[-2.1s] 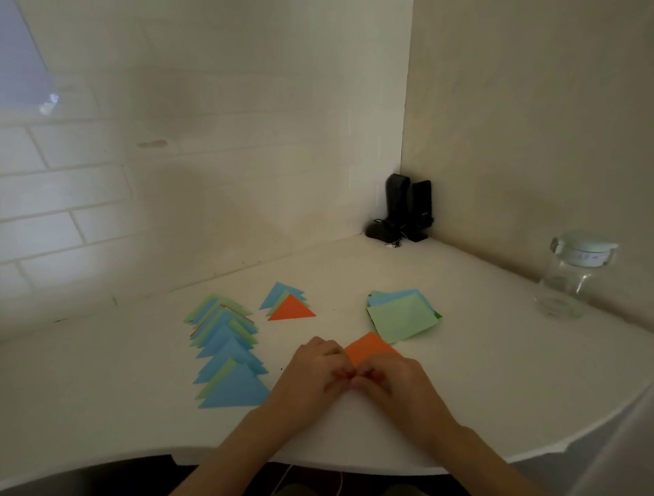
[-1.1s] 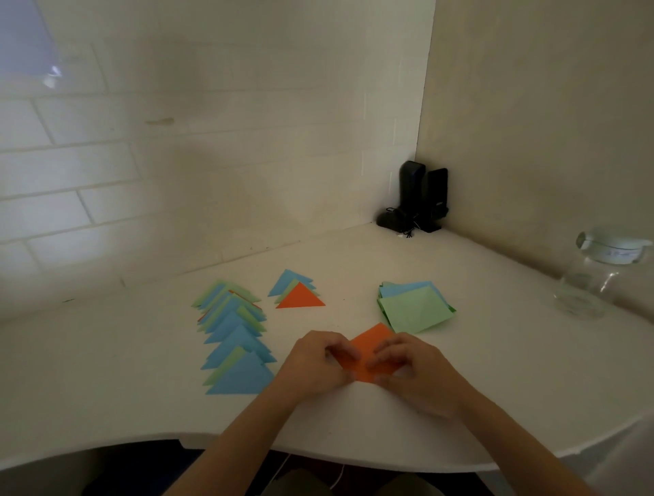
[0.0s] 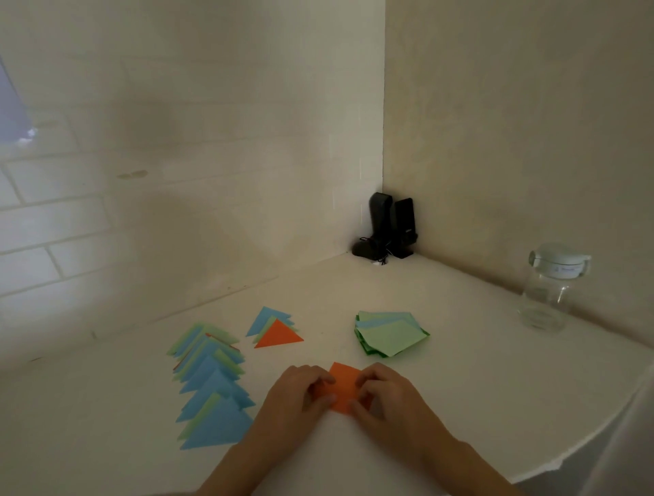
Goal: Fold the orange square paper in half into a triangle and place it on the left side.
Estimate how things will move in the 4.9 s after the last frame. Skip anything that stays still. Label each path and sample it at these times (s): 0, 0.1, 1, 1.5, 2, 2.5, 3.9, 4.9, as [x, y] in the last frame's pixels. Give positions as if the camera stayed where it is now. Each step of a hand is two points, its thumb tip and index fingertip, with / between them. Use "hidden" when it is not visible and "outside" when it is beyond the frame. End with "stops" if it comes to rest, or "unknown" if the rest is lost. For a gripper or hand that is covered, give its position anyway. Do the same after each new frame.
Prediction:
orange paper square: [343, 388] [344, 388] [347, 390] [357, 391] [342, 393] [335, 389] [339, 392] [288, 339]
left hand: [339, 397]/[338, 385] [339, 395]/[335, 381] [319, 392]/[319, 385] [355, 406]/[352, 400] [327, 406]/[331, 409] [323, 383]/[310, 388] [326, 378]/[328, 362] [275, 328]/[277, 323]
right hand: [350, 403]/[358, 408] [353, 403]/[357, 410] [349, 403]/[353, 367] [348, 408]/[359, 371] [350, 389]/[346, 378] [348, 388]/[356, 392] [356, 386]/[363, 378] [391, 352]/[394, 350]

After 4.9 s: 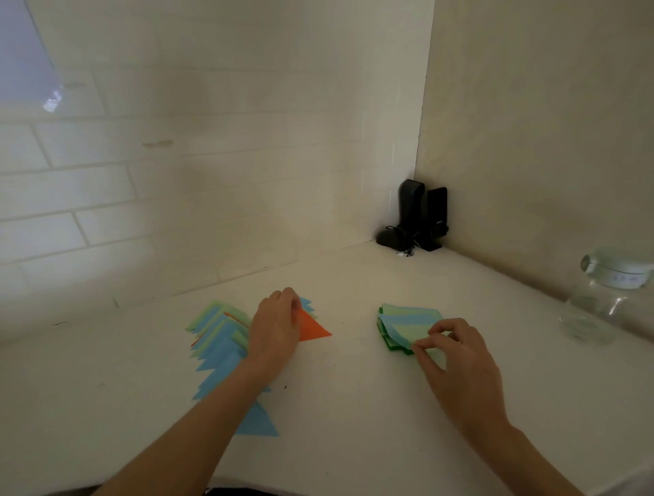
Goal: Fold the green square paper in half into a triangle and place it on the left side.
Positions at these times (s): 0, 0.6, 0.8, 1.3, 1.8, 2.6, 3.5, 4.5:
light green paper square: [417, 335] [378, 385] [379, 385] [375, 380] [372, 384] [366, 391] stops
left hand: [295, 314]/[298, 309] [360, 409]/[364, 389] [368, 409]/[363, 400] [364, 400]/[362, 393] [358, 401]/[360, 387] [342, 423]/[363, 385] [364, 397]/[357, 384] [340, 391]/[349, 391]
right hand: [418, 352]/[421, 350] [368, 416]/[373, 415] [367, 413]/[375, 416] [359, 407]/[378, 411] [368, 413]/[369, 391] [361, 404]/[367, 403] [374, 401]/[379, 411] [375, 405]/[375, 384]

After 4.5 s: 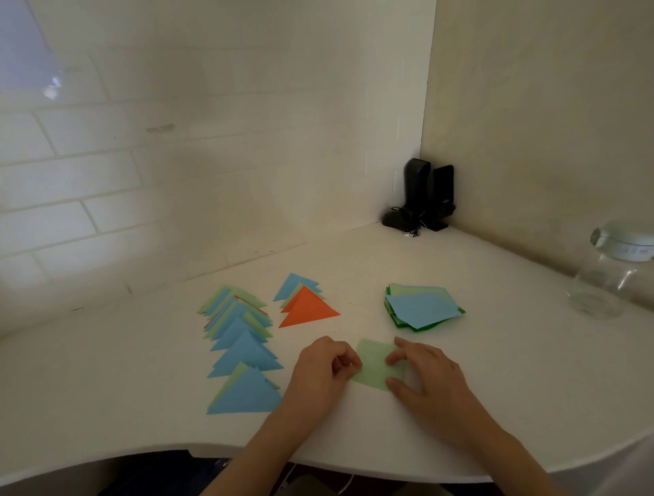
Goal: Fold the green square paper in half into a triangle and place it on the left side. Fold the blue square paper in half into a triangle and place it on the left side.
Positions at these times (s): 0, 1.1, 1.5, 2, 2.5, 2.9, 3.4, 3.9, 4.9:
light green paper square: [378, 364] [376, 362] [377, 360] [374, 360] [373, 364] [379, 364] [320, 314] [310, 310] [306, 313]
blue paper square: [423, 309] [423, 309] [423, 309] [423, 309] [423, 309] [423, 309] [423, 309] [419, 304] [383, 355]
left hand: [350, 366]/[359, 366] [360, 367]/[355, 372] [365, 356]/[353, 364] [366, 351]/[350, 355] [346, 355]/[345, 353] [377, 354]/[362, 337] [310, 308]/[302, 306] [303, 306]/[294, 294] [376, 380]/[367, 381]
right hand: [384, 378]/[384, 359] [389, 376]/[396, 376] [381, 355]/[399, 366] [377, 353]/[407, 365] [391, 362]/[407, 364] [394, 359]/[406, 363] [411, 332]/[419, 316] [421, 324]/[423, 323] [377, 382]/[389, 391]

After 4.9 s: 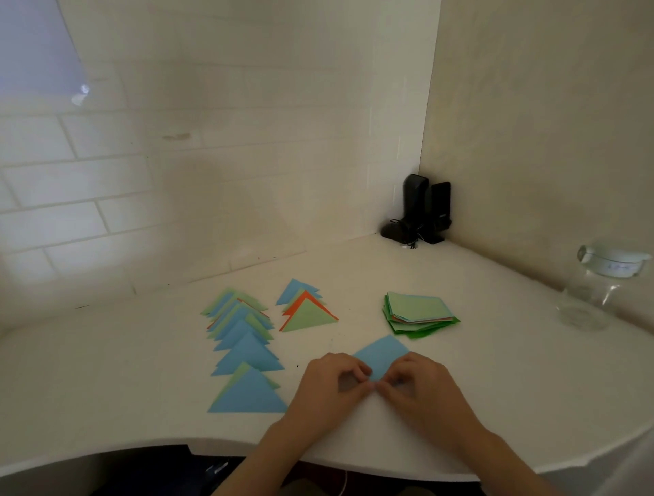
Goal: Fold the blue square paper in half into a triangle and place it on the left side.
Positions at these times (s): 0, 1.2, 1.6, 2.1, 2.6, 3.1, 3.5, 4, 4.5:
blue paper square: [381, 358] [379, 360] [381, 369] [380, 365] [377, 362] [381, 368] [397, 366] [381, 371] [372, 362]
left hand: [374, 382]/[364, 383] [352, 395]/[375, 368] [369, 382]/[371, 382] [370, 375]/[356, 369] [369, 371]/[351, 370] [352, 372]/[354, 367] [393, 387]/[386, 386] [381, 391]/[365, 388] [359, 362]/[349, 365]
right hand: [375, 384]/[385, 393] [366, 381]/[377, 384] [388, 387]/[391, 383] [380, 386]/[396, 394] [378, 383]/[399, 384] [396, 390]/[395, 369] [397, 383]/[391, 361] [394, 375]/[393, 368] [381, 365]/[395, 373]

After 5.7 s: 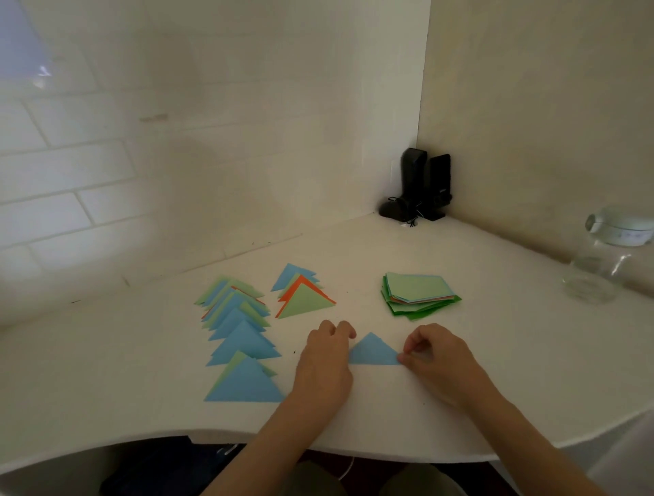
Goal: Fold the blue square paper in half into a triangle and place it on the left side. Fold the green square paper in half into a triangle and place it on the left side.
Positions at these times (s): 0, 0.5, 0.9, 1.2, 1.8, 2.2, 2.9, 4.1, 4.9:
blue paper square: [372, 352] [390, 354] [335, 304] [304, 288] [298, 298] stops
light green paper square: [419, 287] [419, 287] [419, 287] [410, 283] [418, 299] [390, 342] [386, 345] [372, 357] [371, 350]
left hand: [337, 350]/[353, 328] [380, 349]/[360, 330] [328, 308]/[323, 310] [297, 293]/[289, 293] [334, 311]/[328, 286] [380, 371]/[381, 351] [386, 369]/[373, 368] [367, 371]/[369, 366] [371, 360]/[349, 360]
right hand: [399, 357]/[407, 353] [397, 357]/[406, 353] [400, 297]/[409, 277] [394, 304]/[402, 291] [397, 308]/[413, 305] [368, 371]/[383, 370] [382, 374]/[389, 362] [384, 368]/[385, 360] [372, 373]/[392, 371]

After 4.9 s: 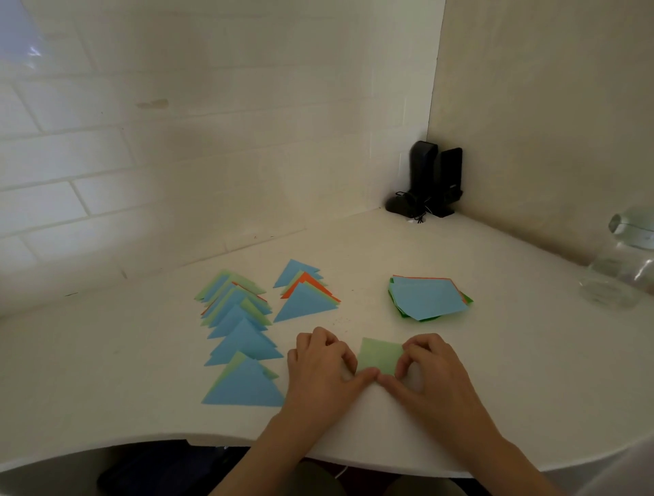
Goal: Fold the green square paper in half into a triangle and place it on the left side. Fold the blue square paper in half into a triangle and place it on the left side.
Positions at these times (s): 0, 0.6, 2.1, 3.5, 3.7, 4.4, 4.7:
light green paper square: [379, 357] [392, 366] [369, 361] [318, 320] [310, 311] [303, 314] [303, 314]
blue paper square: [427, 298] [427, 298] [427, 298] [416, 316] [400, 345] [397, 357] [396, 355]
light green paper square: hidden hidden hidden [410, 296] [422, 303] stops
left hand: [378, 364]/[354, 364] [363, 367]/[382, 370] [354, 349]/[340, 352] [311, 310]/[311, 297] [303, 300]/[300, 290] [392, 393]/[386, 361] [385, 376]/[375, 376]
right hand: [378, 379]/[400, 377] [421, 366]/[393, 345] [389, 363]/[403, 359] [409, 317]/[411, 321] [388, 368]/[390, 370] [389, 385]/[393, 385] [393, 382]/[402, 381]

